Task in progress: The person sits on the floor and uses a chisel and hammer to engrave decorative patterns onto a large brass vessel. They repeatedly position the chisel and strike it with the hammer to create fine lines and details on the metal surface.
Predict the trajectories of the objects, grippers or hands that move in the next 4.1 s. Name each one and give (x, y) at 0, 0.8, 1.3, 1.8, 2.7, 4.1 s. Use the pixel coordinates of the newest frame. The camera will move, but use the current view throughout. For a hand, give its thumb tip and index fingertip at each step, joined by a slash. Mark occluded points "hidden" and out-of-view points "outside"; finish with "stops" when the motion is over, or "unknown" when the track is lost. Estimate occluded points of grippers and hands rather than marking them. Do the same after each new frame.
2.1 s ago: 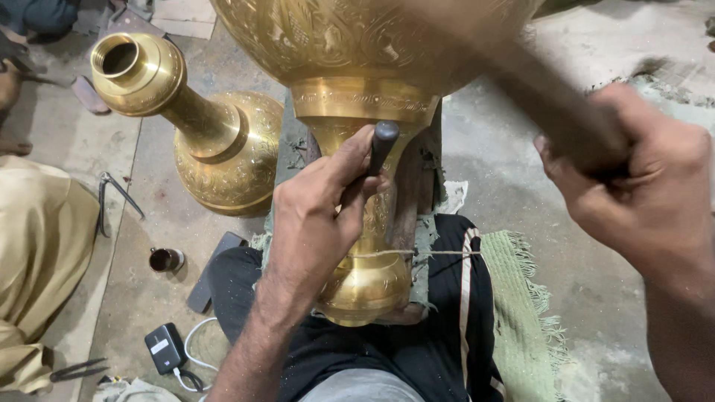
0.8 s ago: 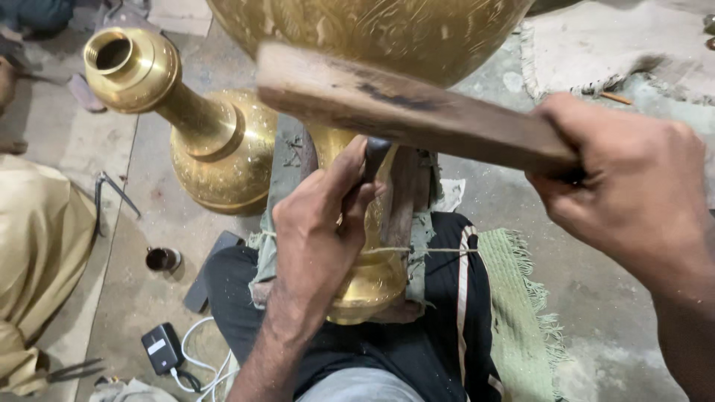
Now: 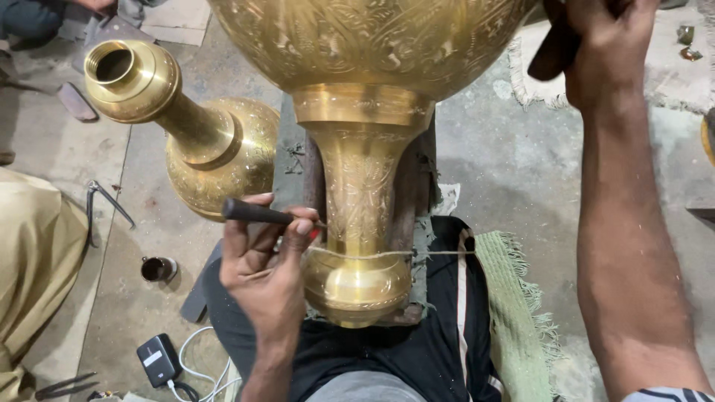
dark steel chisel: (271, 216) (331, 179) (397, 168) (410, 169) (407, 175) (410, 176)
flat wooden mallet stick: (559, 39) (637, 5) outside (564, 109) (624, 12) (493, 57)
left hand: (304, 222)/(269, 194) (354, 195)/(337, 165) (413, 197)/(398, 146) (420, 198)/(404, 142) (420, 199)/(396, 144) (418, 199)/(402, 158)
right hand: outside/(570, 4) outside outside outside/(683, 85) (631, 110)/(619, 72) (610, 135)/(602, 106)

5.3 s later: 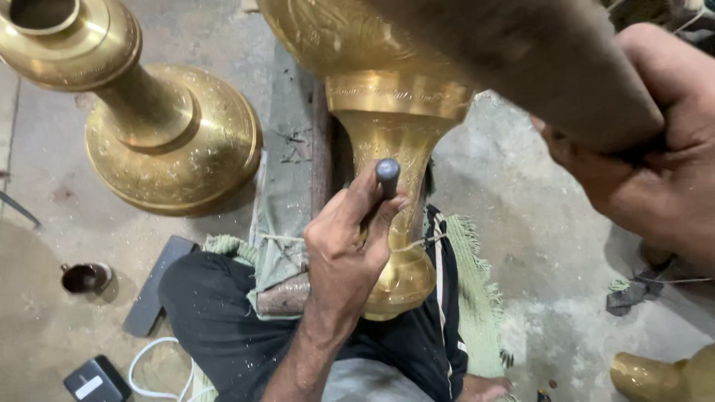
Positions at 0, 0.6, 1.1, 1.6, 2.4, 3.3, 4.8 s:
dark steel chisel: (387, 183) (367, 177) (370, 186) (365, 192) (358, 195) (351, 199) (334, 214)
flat wooden mallet stick: (525, 61) (397, 59) (403, 142) (397, 156) (348, 143) (368, 154) (319, 146)
left hand: (399, 202)/(383, 161) (380, 193)/(366, 162) (382, 204)/(368, 179) (376, 208)/(365, 195) (370, 207)/(357, 187) (368, 211)/(353, 195) (346, 218)/(339, 202)
right hand: (553, 141)/(567, 113) (548, 146)/(546, 129) (498, 165)/(493, 142) (532, 176)/(531, 158) (516, 181)/(523, 153) (501, 169)/(510, 152) (484, 180)/(495, 158)

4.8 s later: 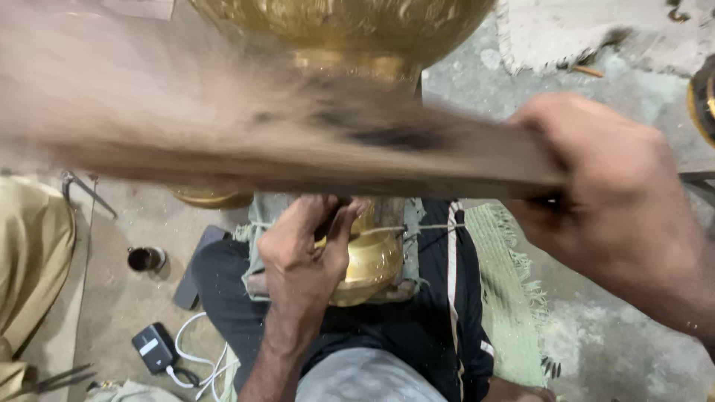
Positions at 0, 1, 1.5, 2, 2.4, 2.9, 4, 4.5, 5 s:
dark steel chisel: (338, 204) (218, 185) (274, 203) (306, 172) (408, 119) (415, 134) (427, 131) (447, 128) (458, 130)
flat wooden mallet stick: (302, 136) (579, 48) outside (621, 5) (661, 13) (710, 24) (675, 32) (547, 94) (552, 95)
large engraved brass vessel: (349, 67) (349, 67) (356, 80) (352, 78) stops
left hand: (351, 208)/(342, 192) (256, 192)/(222, 172) (300, 202)/(272, 188) (326, 176)/(307, 154) (408, 150)/(407, 98) (398, 164)/(409, 108) (415, 155)/(425, 106) (426, 157)/(443, 105) (431, 153)/(456, 104)
right hand: (487, 161)/(496, 134) (560, 109)/(573, 93) outside unknown

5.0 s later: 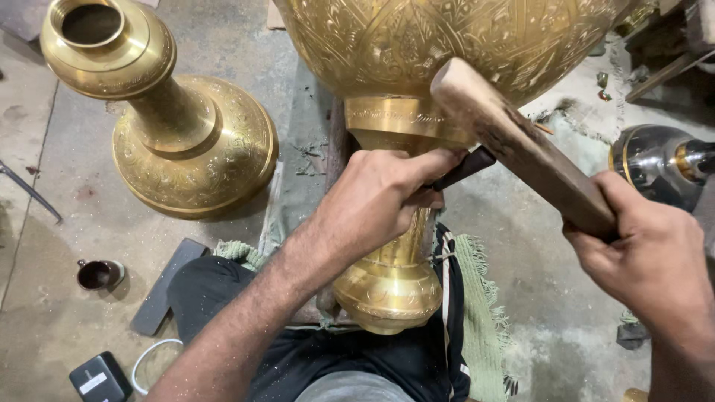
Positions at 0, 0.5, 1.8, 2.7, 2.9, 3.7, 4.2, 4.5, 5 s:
dark steel chisel: (460, 170) (464, 179) (477, 188) (479, 198) (485, 199) (484, 210) (472, 217) (482, 217) (485, 224)
flat wooden mallet stick: (525, 148) (555, 154) (653, 179) outside outside (563, 210) (553, 218) (585, 222) (636, 215)
left hand: (433, 187)/(463, 147) (433, 196)/(462, 160) (429, 198)/(474, 168) (439, 210)/(486, 176) (435, 216)/(485, 182) (446, 226)/(489, 193) (438, 228)/(484, 193) (435, 223)/(484, 196) (433, 241)/(490, 204)
right hand: (576, 225)/(591, 206) (581, 225)/(598, 212) (590, 237)/(606, 233) (602, 241)/(623, 246) (606, 254)/(624, 244) (623, 282)/(637, 266) (618, 285)/(643, 265) (602, 298)/(625, 276) (619, 297)/(643, 279)

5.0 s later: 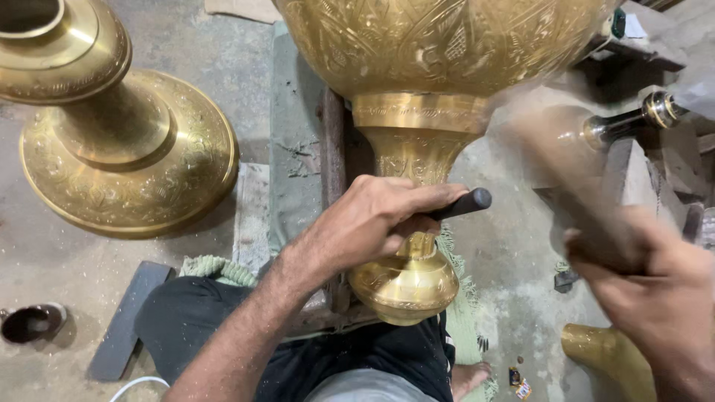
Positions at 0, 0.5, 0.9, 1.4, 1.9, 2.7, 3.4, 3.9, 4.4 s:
dark steel chisel: (458, 205) (462, 210) (460, 213) (463, 215) (461, 217) (389, 161) (391, 149) (365, 150) (363, 155)
flat wooden mallet stick: (572, 184) (666, 194) (536, 205) (567, 202) (635, 202) (599, 181) (547, 152) (510, 105) (422, 114)
left hand: (410, 226)/(463, 187) (420, 231)/(468, 191) (433, 235)/(469, 193) (434, 232)/(466, 198) (423, 236)/(468, 201) (391, 189)/(407, 154) (386, 174)/(388, 121) (359, 175)/(366, 121) (354, 181)/(363, 128)
right hand: (565, 253)/(581, 236) (574, 255)/(591, 238) (565, 268)/(586, 252) (573, 265)/(593, 251) (578, 264)/(598, 252) (550, 251)/(567, 239) (492, 229)/(496, 215) (505, 165)/(516, 153) (500, 163)/(500, 145)

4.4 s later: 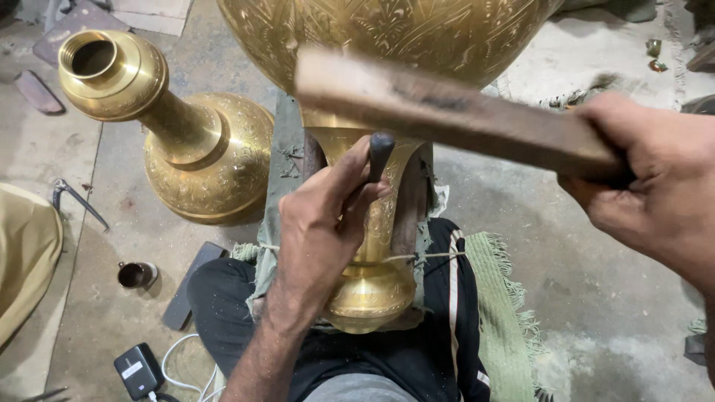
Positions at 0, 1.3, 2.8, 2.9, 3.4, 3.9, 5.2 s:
dark steel chisel: (377, 160) (376, 172) (369, 166) (370, 166) (373, 181) (367, 193) (353, 195)
flat wooden mallet stick: (464, 115) (418, 139) (418, 89) (428, 99) (413, 147) (399, 158) (371, 145)
left hand: (373, 186)/(371, 133) (373, 188)/(366, 141) (365, 190)/(360, 150) (362, 191)/(359, 151) (375, 201)/(364, 158) (369, 207)/(356, 164) (359, 209)/(346, 185)
right hand: (568, 170)/(568, 147) (521, 160)/(528, 142) (544, 161)/(541, 137) (543, 161)/(543, 143) (525, 174)/(525, 156) (516, 176)/(528, 159) (521, 185)/(531, 165)

